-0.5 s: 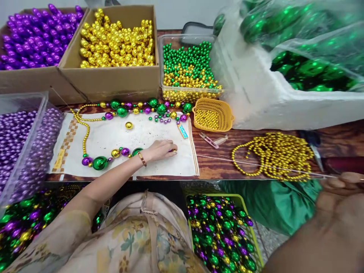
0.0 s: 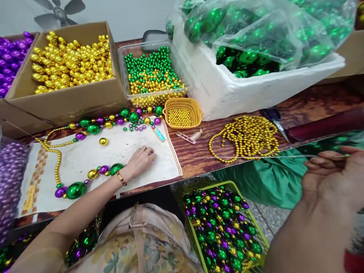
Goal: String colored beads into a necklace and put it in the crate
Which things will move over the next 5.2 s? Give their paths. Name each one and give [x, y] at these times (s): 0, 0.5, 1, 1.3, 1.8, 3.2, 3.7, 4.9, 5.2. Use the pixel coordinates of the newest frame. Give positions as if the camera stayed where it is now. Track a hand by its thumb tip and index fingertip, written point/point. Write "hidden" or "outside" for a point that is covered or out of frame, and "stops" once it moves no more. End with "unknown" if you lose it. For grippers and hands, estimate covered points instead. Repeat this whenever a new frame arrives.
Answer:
long beading needle with thread: [330, 157] outside [211, 163] [205, 163] [173, 151] [140, 155] [141, 152] [158, 137] [159, 139]
large green bead: hidden hidden hidden [257, 52] [155, 126] [122, 133] [124, 136] [161, 148] [162, 149]
left hand: [151, 159]/[153, 159] [168, 147]/[168, 145] [253, 65]/[258, 43] [260, 59]/[266, 37] [155, 126]/[154, 117] [115, 128]/[121, 127] [119, 134]/[123, 127] [136, 135]/[138, 131] [135, 130]/[139, 131]
right hand: [355, 157]/[341, 150] [309, 158]/[315, 152] [214, 170]/[208, 170] [203, 172]/[197, 173] [178, 161]/[175, 161] [147, 168]/[145, 168] [146, 162]/[144, 163] [161, 155]/[162, 159] [162, 157]/[163, 160]

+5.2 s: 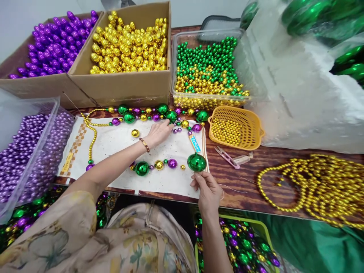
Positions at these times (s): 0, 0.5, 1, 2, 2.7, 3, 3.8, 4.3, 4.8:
long beading needle with thread: [196, 150] [183, 151] [180, 151] [189, 143] [176, 144] [178, 146] [187, 150] [195, 154] [193, 135]
large green bead: [197, 163] [188, 164] [186, 166] [192, 164] [185, 166] [187, 168] [192, 165] [196, 166] [194, 161]
small light purple bead: hidden [173, 131] [172, 132] [191, 151] [179, 152] [181, 154] [187, 152] [192, 154] hidden
medium gold bead: [135, 133] [135, 133] [135, 133] [135, 133] [162, 132] [171, 131] [185, 139] [194, 146] [193, 149]
left hand: [169, 131]/[173, 132] [173, 128]/[176, 127] [171, 131]/[175, 128] [138, 130]/[138, 128] [161, 131]/[164, 126] [168, 126]/[172, 127] [187, 140]/[188, 132] [195, 144]/[196, 140] [194, 132]/[194, 135]
right hand: [196, 173]/[194, 176] [192, 175]/[190, 178] [190, 177]/[189, 181] [189, 173]/[189, 175] [188, 176]/[186, 178] [192, 179]/[189, 182] [195, 176]/[194, 179] [200, 175]/[198, 178] [206, 173]/[202, 171]

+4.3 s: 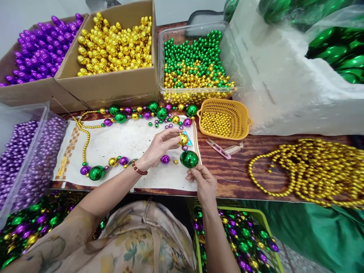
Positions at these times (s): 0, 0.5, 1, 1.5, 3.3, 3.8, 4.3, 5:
long beading needle with thread: [185, 147] [179, 128] [175, 125] [166, 129] hidden hidden hidden [154, 135]
partly strung multicolored bead necklace: [132, 163] [132, 163] [132, 163] [132, 163] [124, 175] [134, 166] stops
large green bead: [189, 159] [185, 154] [173, 145] [186, 165] [185, 175] [182, 158] [177, 157] hidden
small light purple bead: [185, 148] hidden hidden hidden hidden hidden [171, 149] [171, 149]
medium gold bead: [183, 140] [181, 143] [175, 148] [169, 154] [219, 167] [173, 147] [167, 145] [167, 145]
left hand: [182, 137]/[183, 133] [179, 125]/[179, 128] [178, 112]/[178, 117] [152, 102]/[154, 108] [235, 162]/[229, 165] [171, 140]/[173, 143] [154, 127]/[159, 127] [134, 116]/[137, 114]
right hand: [191, 167]/[190, 171] [197, 165]/[194, 164] [175, 136]/[172, 133] [171, 139]/[167, 138] unknown

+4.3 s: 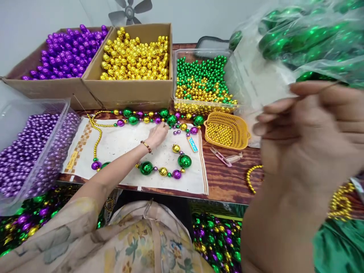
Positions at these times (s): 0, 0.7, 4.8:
long beading needle with thread: hidden [169, 138] [176, 117]
small green bead: hidden [154, 121] [181, 130]
left hand: [165, 132]/[169, 132] [153, 120]/[156, 118] [118, 106]/[119, 101]

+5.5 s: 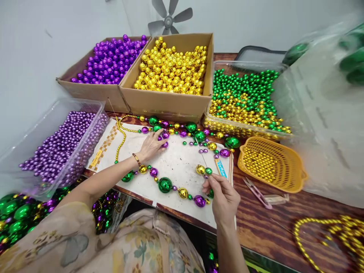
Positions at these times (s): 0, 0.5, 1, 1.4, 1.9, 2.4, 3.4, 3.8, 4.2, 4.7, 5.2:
long beading needle with thread: [202, 155] [194, 157] [190, 159] [185, 161] [187, 163] [188, 161] [228, 152] [224, 153] [218, 155] [228, 166] [232, 153]
small green bead: [208, 171] [198, 172] [193, 174] [191, 176] [191, 176] [191, 172] [222, 175] [218, 173] [214, 177] [220, 184] [225, 174]
medium purple bead: [165, 135] [170, 136] [174, 134] [177, 136] [182, 141] [184, 144] [224, 165] [220, 163] [216, 167] [223, 177] [229, 164]
left hand: [165, 148]/[168, 142] [171, 137]/[171, 132] [172, 128]/[174, 133] [174, 129]/[176, 133] [180, 135]/[184, 135] [183, 140]/[186, 139] [201, 153]/[206, 150] [199, 153]/[203, 152] [217, 131]/[223, 132] [219, 118]/[225, 120] [243, 107]/[244, 110]
right hand: [210, 177]/[207, 177] [198, 176]/[196, 176] [195, 182]/[191, 181] [194, 184]/[189, 183] [194, 184]/[190, 184] [193, 180]/[189, 179] [220, 178]/[218, 182] [216, 176]/[215, 180] [214, 180]/[211, 185] [221, 187]/[217, 191] [222, 178]/[220, 182]

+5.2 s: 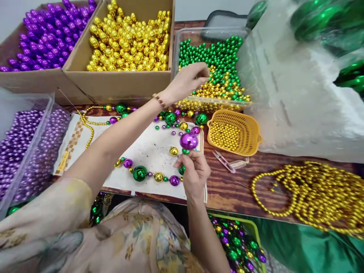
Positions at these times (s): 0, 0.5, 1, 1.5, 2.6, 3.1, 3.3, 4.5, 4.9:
long beading needle with thread: [191, 129] [168, 135] [147, 92] [137, 140] [147, 146] [161, 134] [173, 132] [292, 68] hidden
small green bead: [186, 151] [173, 156] [156, 122] [147, 161] [148, 150] hidden hidden hidden hidden
medium purple bead: [189, 141] [171, 146] [152, 108] [143, 152] [144, 142] [155, 141] [154, 143] [159, 145] [166, 153]
small gold bead: [209, 76] [142, 126] [131, 121] [124, 123] [141, 133] [155, 141] [160, 143] [163, 139] hidden
left hand: [200, 79]/[203, 83] [141, 123]/[143, 123] [129, 120]/[131, 118] [123, 118]/[127, 121] [141, 129]/[145, 130] [163, 141]/[165, 143] [163, 143]/[164, 145] [167, 141]/[168, 141] [168, 144]/[170, 145]
right hand: [183, 156]/[183, 159] [174, 159]/[174, 163] [157, 130]/[159, 134] [148, 165]/[148, 169] [147, 154]/[149, 158] [160, 133]/[162, 135] [170, 124]/[171, 131] [227, 111]/[226, 122] unknown

